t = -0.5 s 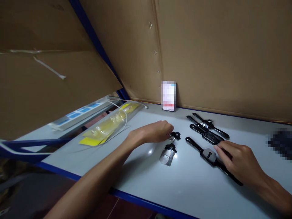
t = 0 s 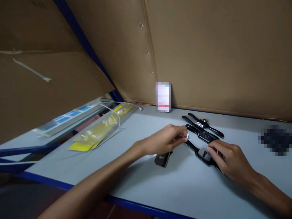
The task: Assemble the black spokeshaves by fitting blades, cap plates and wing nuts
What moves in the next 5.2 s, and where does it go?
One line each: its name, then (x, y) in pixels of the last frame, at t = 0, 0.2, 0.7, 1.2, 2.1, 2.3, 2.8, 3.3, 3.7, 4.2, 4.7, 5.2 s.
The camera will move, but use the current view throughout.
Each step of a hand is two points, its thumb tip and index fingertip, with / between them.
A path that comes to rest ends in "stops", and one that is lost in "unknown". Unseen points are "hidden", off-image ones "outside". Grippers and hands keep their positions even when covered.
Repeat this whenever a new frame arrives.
small silver screw: (188, 137) (201, 155) (207, 150) (210, 150) (214, 150) (214, 150) (214, 150) (214, 150) (214, 150) (214, 150) (215, 150) hidden
black cap plate: (173, 134) (173, 134) (173, 134) (173, 134) (174, 137) (174, 137) (199, 155) (206, 147) (205, 153) stops
left hand: (186, 140)/(184, 143) (198, 156)/(197, 157) (196, 150)/(196, 148) (172, 126)/(173, 129) (171, 137)/(173, 136) (172, 134)/(171, 136) (197, 153)/(196, 157) (188, 144)/(191, 142) (187, 145)/(191, 144) (187, 144)/(190, 144) (186, 144)/(190, 145) (184, 144)/(190, 147)
right hand: (208, 148)/(208, 154) (203, 156)/(201, 157) (209, 151)/(208, 156) (218, 147)/(219, 151) (217, 145)/(216, 150) (218, 141)/(216, 145) (206, 156)/(203, 156) (211, 146)/(215, 151) (207, 151)/(213, 160) (218, 139)/(221, 147) (217, 149)/(215, 153) (211, 144)/(214, 149)

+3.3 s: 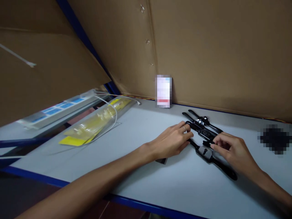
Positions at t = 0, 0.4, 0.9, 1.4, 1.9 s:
black cap plate: (207, 144) (206, 150) stops
right hand: (212, 144)/(216, 149) (208, 149)/(214, 158) (219, 137)/(222, 145) (217, 147)/(215, 151) (213, 142)/(215, 146)

